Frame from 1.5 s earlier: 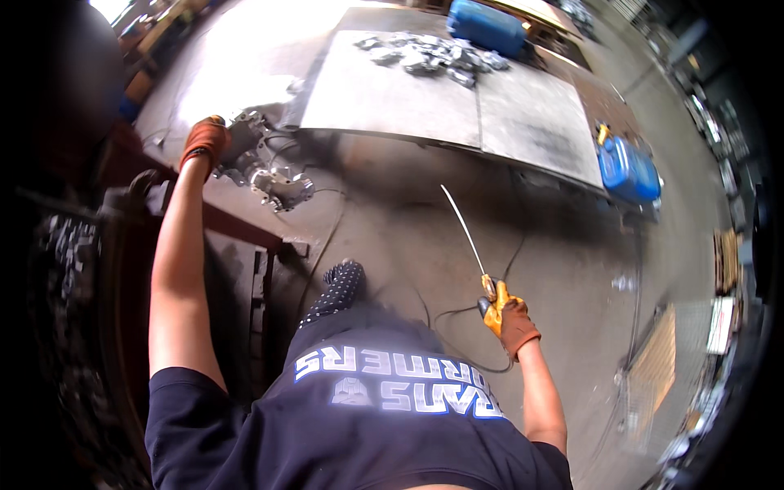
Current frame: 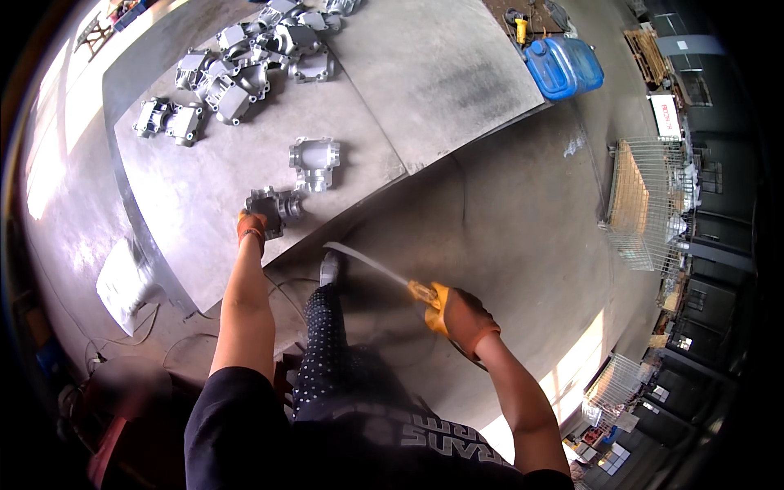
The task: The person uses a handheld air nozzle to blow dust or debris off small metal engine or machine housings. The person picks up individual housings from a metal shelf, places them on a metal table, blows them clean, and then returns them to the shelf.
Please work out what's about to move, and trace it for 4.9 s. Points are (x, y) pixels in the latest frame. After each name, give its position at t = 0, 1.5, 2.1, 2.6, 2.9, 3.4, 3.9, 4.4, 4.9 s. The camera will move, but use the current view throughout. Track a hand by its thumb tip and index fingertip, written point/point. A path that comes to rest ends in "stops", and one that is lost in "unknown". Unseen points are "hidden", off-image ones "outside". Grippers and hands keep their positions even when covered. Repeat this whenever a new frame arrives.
air blow gun with long nozzle: (416, 289) (393, 236) (395, 188) (385, 170) (407, 184) (409, 254) (395, 197) (432, 252) (422, 330)
small aluminum housing cover: (315, 162) (315, 162) (315, 162) (315, 162) (315, 162) (315, 162) (315, 162) (315, 162) (338, 131)
small aluminum housing cover: (274, 207) (333, 191) stops
left hand: (270, 213)/(267, 203) (248, 390)/(241, 387) (253, 359)/(252, 351) (246, 328)/(248, 320) (245, 334)/(246, 326) (252, 346)/(250, 335) (265, 304)/(259, 290) (352, 199)/(350, 159) (362, 158)/(354, 134)
right hand: (428, 310)/(435, 287) (395, 244)/(403, 237) (386, 198)/(387, 195) (381, 170)/(388, 174) (397, 199)/(399, 195) (421, 254)/(422, 252) (389, 207)/(397, 206) (431, 271)/(430, 250) (414, 336)/(421, 331)

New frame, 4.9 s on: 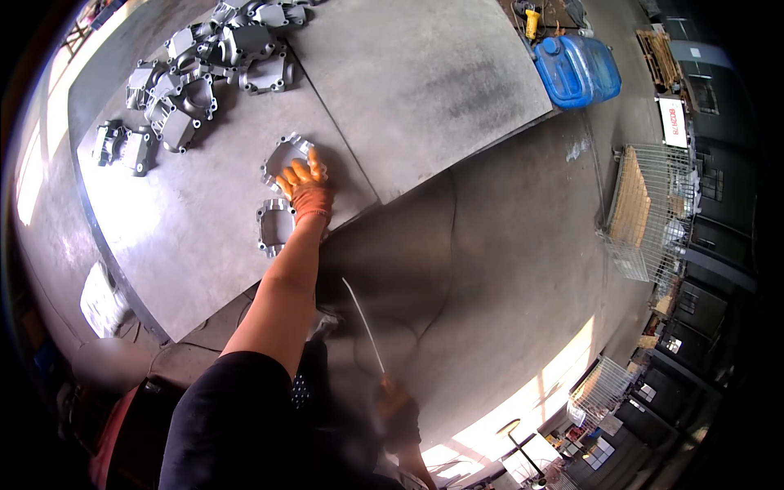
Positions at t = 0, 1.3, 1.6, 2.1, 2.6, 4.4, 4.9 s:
air blow gun with long nozzle: (387, 382) (371, 330) (349, 309) (334, 325) (361, 253) (252, 241) (238, 265)
small aluminum housing cover: (289, 160) (197, 221) stops
small aluminum housing cover: (278, 227) (242, 255) stops
left hand: (328, 180)/(317, 152) (201, 249)/(201, 246) (217, 321)/(212, 314) (256, 412)/(254, 405) (245, 404)/(243, 394) stops
right hand: (377, 390)/(387, 381) (369, 358)/(377, 333) (342, 325)/(362, 322) (334, 333)/(349, 318) (366, 273)/(373, 262) (257, 262)/(270, 250) (252, 282)/(260, 268)

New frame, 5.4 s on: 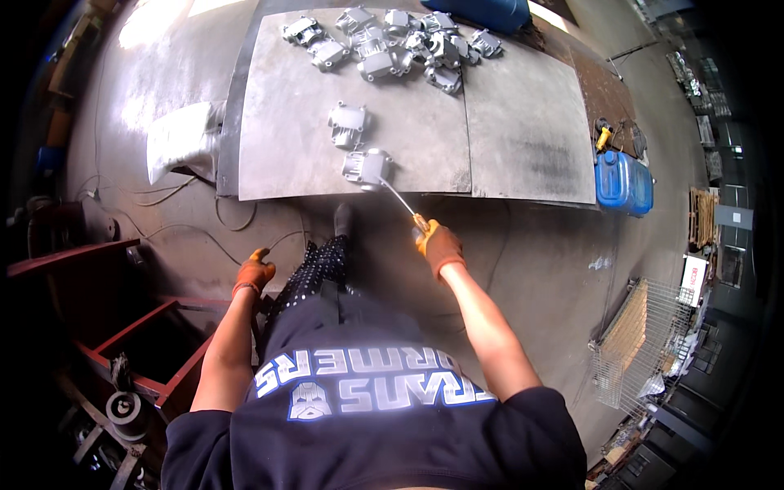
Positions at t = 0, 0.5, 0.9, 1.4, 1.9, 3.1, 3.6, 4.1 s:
air blow gun with long nozzle: (419, 222) (435, 289) (432, 295) (459, 282) (446, 216) (394, 210) (378, 195) (406, 186)
small aluminum housing cover: (349, 124) (349, 124) (353, 128) (367, 123) (328, 140) (324, 146) stops
small aluminum housing cover: (365, 168) (365, 168) (390, 162) (403, 158) (369, 144) stops
left hand: (271, 263)/(267, 248) (354, 194)/(373, 166) (380, 186)/(384, 149) (367, 148)/(369, 136) (314, 145)/(325, 144) (279, 295)/(281, 293) (281, 299)/(280, 295) (315, 217)/(308, 193)
right hand: (417, 229)/(427, 227) (428, 300)/(437, 290) (427, 298)/(432, 294) (448, 287)/(452, 284) (441, 232)/(451, 222) (392, 212)/(407, 217) (375, 209)/(389, 210) (401, 197)/(414, 198)

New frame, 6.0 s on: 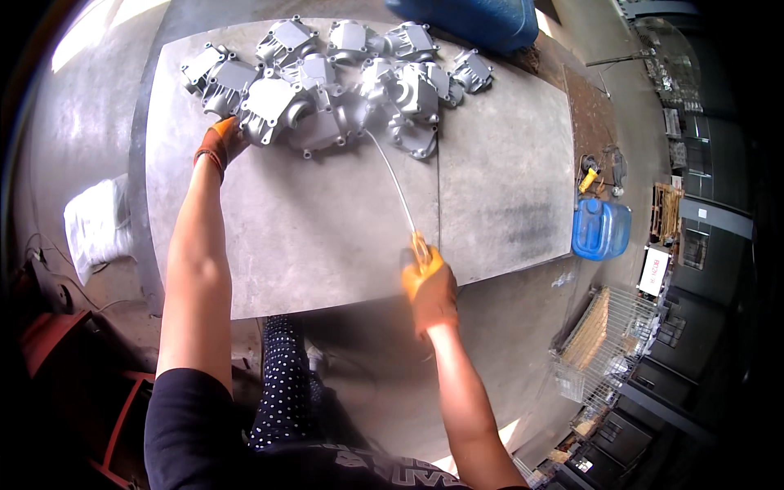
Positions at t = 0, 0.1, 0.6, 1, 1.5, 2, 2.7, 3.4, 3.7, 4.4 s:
air blow gun with long nozzle: (419, 244) (415, 238) (458, 154) (336, 318) (296, 486) outside outside outside outside outside
small aluminum housing cover: (271, 109) (266, 111) (254, 118) (254, 118) hidden hidden hidden hidden hidden hidden
left hand: (233, 113)/(241, 109) (232, 120)/(238, 118) (232, 305)/(224, 293) (252, 417)/(246, 412) (281, 465)/(274, 458) outside outside outside outside unknown
right hand: (410, 267)/(414, 259) (408, 253)/(415, 251) (440, 176)/(449, 181) (345, 342)/(357, 321) outside/(298, 481) outside outside outside outside outside

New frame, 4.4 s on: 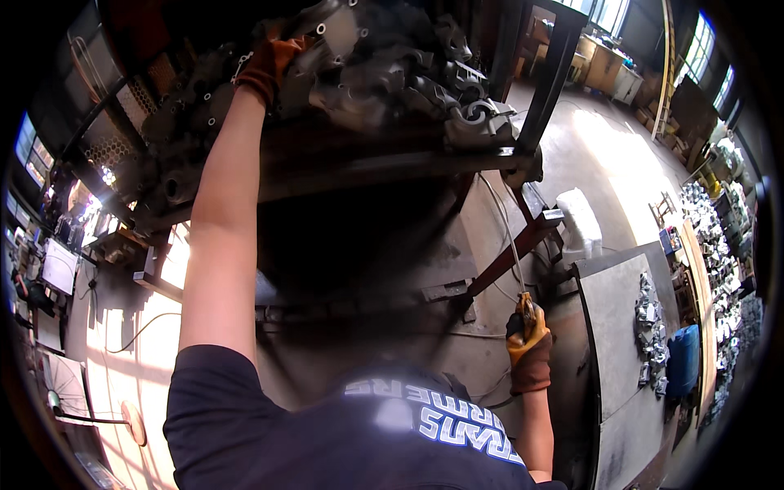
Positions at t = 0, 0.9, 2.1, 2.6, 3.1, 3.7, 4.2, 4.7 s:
air blow gun with long nozzle: (526, 304) (430, 200) (374, 219) (418, 183) (413, 212) (423, 268) (524, 358) (559, 419)
large aluminum crankcase housing: (316, 49) (296, 150) (295, 154) (296, 159) (298, 163) (296, 151) (349, 156) (530, 263)
left hand: (291, 43)/(299, 28) (254, 159)/(268, 138) (273, 206)/(272, 192) (268, 142)/(241, 138) (283, 153)/(278, 151) (287, 124)/(280, 110) (371, 103)/(374, 96) (569, 230)/(568, 225)
right hand: (521, 322)/(527, 310) (439, 230)/(451, 203) (383, 250)/(401, 235) (417, 220)/(426, 202) (413, 245)/(419, 220) (432, 289)/(441, 271) (500, 372)/(516, 358) (539, 426)/(549, 423)

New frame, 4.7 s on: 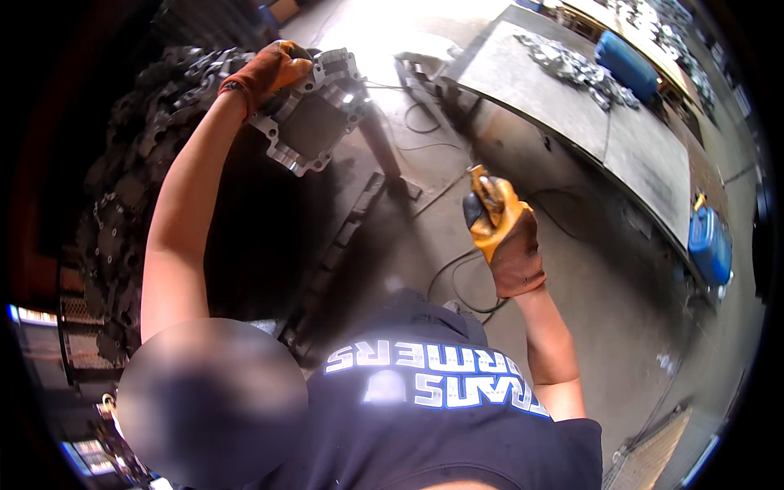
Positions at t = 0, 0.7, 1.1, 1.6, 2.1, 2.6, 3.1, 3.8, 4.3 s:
air blow gun with long nozzle: (481, 181) (531, 273) (533, 297) (572, 292) (597, 282) (628, 255) (640, 197) (625, 140) (621, 94)
large aluminum crankcase housing: (311, 113) (466, 148) (509, 164) (519, 158) (547, 134) (589, 108) (597, 102) (575, 70) (559, 72)
left hand: (307, 64)/(308, 62) (457, 124)/(453, 125) (509, 144)/(503, 147) (529, 139)/(529, 139) (559, 126)/(565, 130) (586, 99)/(593, 112) (593, 95)/(600, 105) (562, 64)/(563, 65) (552, 77)/(547, 75)
right hand: (468, 205)/(478, 193) (521, 291)/(530, 287) (526, 307)/(535, 306) (556, 293)/(568, 287) (585, 281)/(587, 281) (610, 248)/(610, 243) (633, 199)/(633, 194) (623, 136)/(622, 142) (617, 93)/(617, 95)

